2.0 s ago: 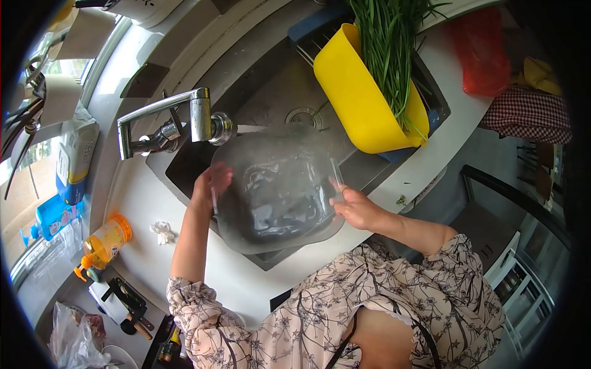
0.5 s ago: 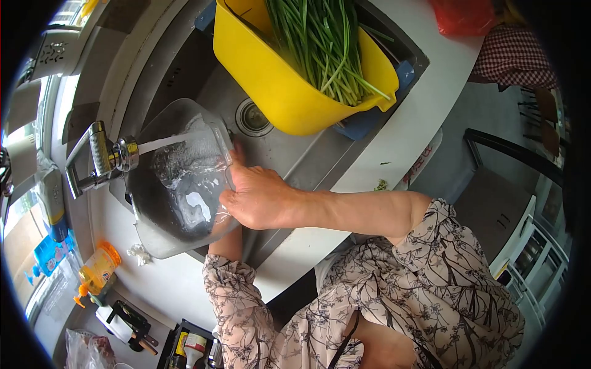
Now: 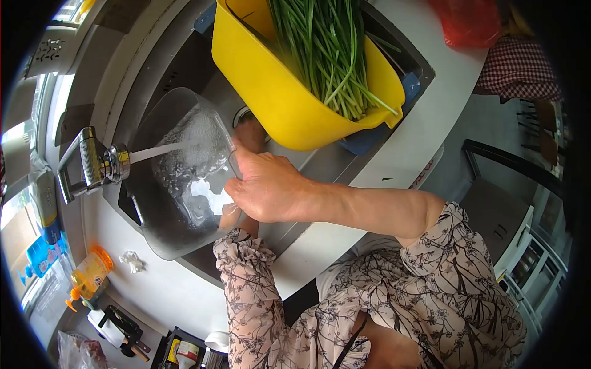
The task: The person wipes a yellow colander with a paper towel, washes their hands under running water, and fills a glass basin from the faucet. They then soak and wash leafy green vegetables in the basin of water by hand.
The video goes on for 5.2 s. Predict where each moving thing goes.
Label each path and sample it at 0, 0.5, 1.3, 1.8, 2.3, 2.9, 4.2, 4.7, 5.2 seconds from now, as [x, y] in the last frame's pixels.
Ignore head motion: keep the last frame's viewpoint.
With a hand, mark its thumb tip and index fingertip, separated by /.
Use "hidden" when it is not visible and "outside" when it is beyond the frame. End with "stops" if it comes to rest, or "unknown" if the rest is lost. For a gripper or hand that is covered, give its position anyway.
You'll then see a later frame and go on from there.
clear square basin: [182, 173] [181, 184] [215, 159] [220, 156] [163, 182] stops
long pale green chive stalk: hidden hidden [258, 208] [257, 193] [273, 211] [320, 125] hidden hidden hidden
left hand: [261, 127]/[256, 118] [238, 180]/[231, 169] [242, 218]/[241, 212] [248, 201]/[246, 198] [258, 236]/[253, 234] [322, 149]/[319, 146] [292, 199]/[280, 172] [309, 212]/[294, 190] [321, 191]/[311, 168]
right hand: [234, 187]/[243, 145] [234, 197]/[243, 160] [252, 166]/[259, 149] [260, 151]/[261, 133] [334, 213]/[336, 185] [361, 214]/[361, 204] [361, 193]/[358, 184] [359, 194]/[355, 185] [349, 192]/[346, 182]

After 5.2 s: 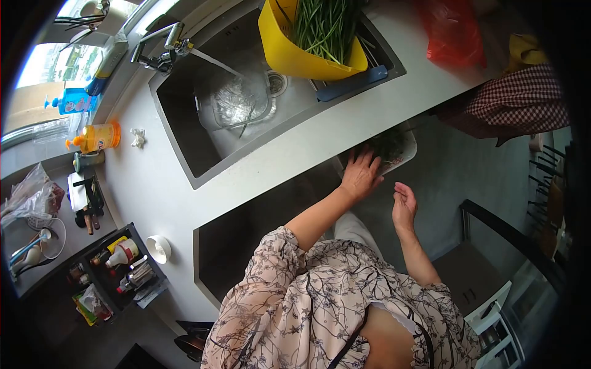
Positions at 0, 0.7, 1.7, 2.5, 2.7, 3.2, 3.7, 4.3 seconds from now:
clear square basin: [238, 101] [238, 101] [238, 101] [234, 89] [233, 87] [235, 95] stops
short dark green chive leaf: [247, 121] [247, 121] [247, 121] [256, 127] [245, 129] [319, 158] hidden hidden
left hand: [378, 179]/[380, 157] [244, 142]/[240, 138] [238, 144]/[234, 144] [255, 146]/[254, 145] [243, 147]/[242, 150] [311, 178]/[303, 179] [366, 162]/[363, 145] [231, 150]/[249, 156]
right hand: [396, 191]/[397, 182] [287, 130]/[283, 121] [358, 176]/[356, 166] [271, 97]/[276, 101] [266, 88]/[274, 91] [368, 177]/[371, 166] [414, 225]/[418, 220] [306, 153]/[307, 140]

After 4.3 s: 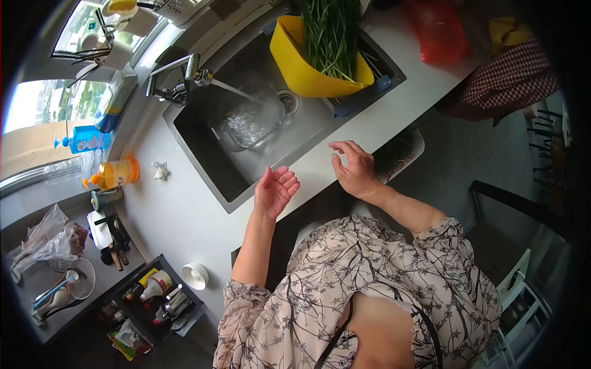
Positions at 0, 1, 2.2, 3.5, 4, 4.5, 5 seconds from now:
clear square basin: [250, 120] [257, 114] [259, 139] [276, 120] stops
bunch of long green chives: [332, 32] [332, 32] [332, 32] [332, 32] [337, 21] [331, 25] [336, 16]
left hand: [266, 167]/[284, 168] [218, 157]/[220, 166] [234, 76]/[247, 80] [291, 9]/[284, 3] [358, 12]/[345, 29] [349, 25]/[337, 47] [351, 14]/[349, 34]
right hand: [335, 156]/[334, 146] [284, 104]/[293, 85] [297, 143]/[297, 128] [377, 41]/[387, 37] [354, 28]/[350, 32] [338, 30]/[334, 29] [339, 25]/[344, 16]

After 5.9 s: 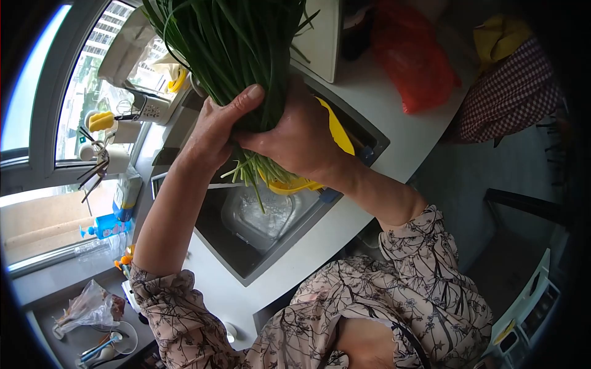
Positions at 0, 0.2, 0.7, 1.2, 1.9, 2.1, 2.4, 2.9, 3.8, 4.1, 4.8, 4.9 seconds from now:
bunch of long green chives: [242, 65] [177, 121] [221, 185] [250, 174] [260, 158] [258, 162] [248, 169] stops
yellow plastic colander: [309, 152] [309, 152] [309, 152] [309, 152] [309, 152] [309, 152] [309, 152] [309, 152] [299, 141] [303, 139] [311, 132] [312, 133]
left hand: [256, 92]/[261, 82] [193, 181]/[199, 146] [243, 222]/[239, 206] [261, 219]/[239, 206] [276, 196]/[246, 186] [273, 203]/[243, 191] [263, 212]/[238, 204] [230, 208]/[214, 199] [232, 205]/[223, 194] [261, 190]/[255, 175] [284, 170]/[266, 156] [291, 169]/[280, 155]
right hand: [240, 137]/[263, 82] [194, 206]/[205, 149] [236, 230]/[244, 203] [256, 211]/[276, 193] [270, 196]/[287, 181] [274, 196]/[291, 182] [271, 201]/[285, 182] [279, 204]/[286, 187] [322, 173]/[321, 178] [333, 174]/[332, 164] [339, 165]/[342, 154] [337, 167]/[341, 155]

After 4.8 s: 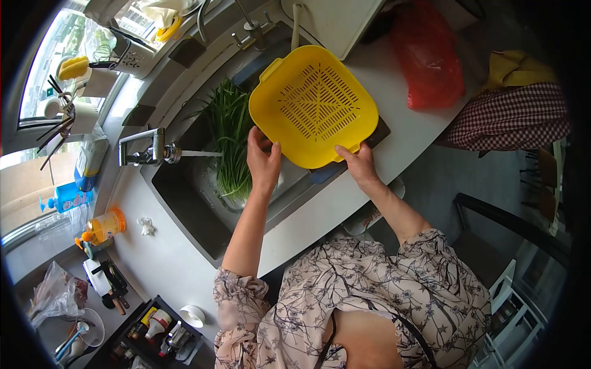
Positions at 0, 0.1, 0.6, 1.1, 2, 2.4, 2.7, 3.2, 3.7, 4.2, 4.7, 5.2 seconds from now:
bunch of long green chives: [231, 138] [231, 138] [231, 138] [231, 138] [231, 138] [231, 138] [250, 129] [239, 141] [236, 143] [232, 174] [229, 168] [224, 168]
left hand: [279, 142]/[261, 124] [288, 141]/[280, 122] [333, 140]/[335, 135] [238, 223]/[233, 218] [158, 149]/[152, 137] [190, 169]/[179, 159] [227, 171]/[218, 169] [224, 176]/[215, 166] [232, 180]/[231, 156] [225, 192]/[225, 172] [222, 189]/[223, 170] [223, 181]/[227, 176]
right hand: [339, 146]/[342, 134] [337, 148]/[341, 136] [332, 150]/[338, 135] [341, 164]/[344, 152] [247, 198]/[249, 188] [236, 181]/[250, 173] [246, 169]/[259, 167] [237, 173]/[245, 170] [234, 173]/[234, 168] [221, 183]/[220, 168] [218, 188]/[215, 173] [225, 181]/[225, 185]

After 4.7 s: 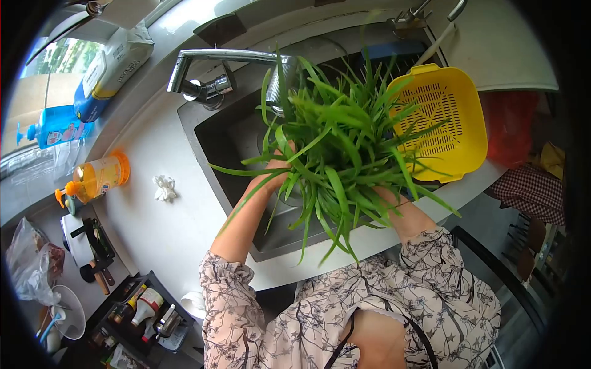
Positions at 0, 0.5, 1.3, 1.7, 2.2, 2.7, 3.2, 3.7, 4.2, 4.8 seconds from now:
bunch of long green chives: [334, 148] [318, 144] [310, 156] [306, 165] [304, 170] [337, 227] [324, 180] [312, 157] [313, 156] [315, 148]
left hand: [307, 169]/[312, 145] [321, 161]/[313, 153] [307, 152]/[299, 159] [304, 168]/[295, 175] [307, 169]/[302, 177] [343, 204]/[312, 202] [323, 170]/[304, 155] [309, 155]/[293, 145] [309, 152]/[288, 144] [318, 187]/[324, 184]
right hand: [340, 174]/[334, 152] [319, 161]/[311, 165] [311, 149]/[296, 155] [306, 163]/[292, 171] [298, 168]/[281, 174] [316, 194]/[285, 220] [323, 169]/[301, 176] [313, 151]/[306, 167] [313, 153]/[308, 159] [328, 185]/[327, 179]

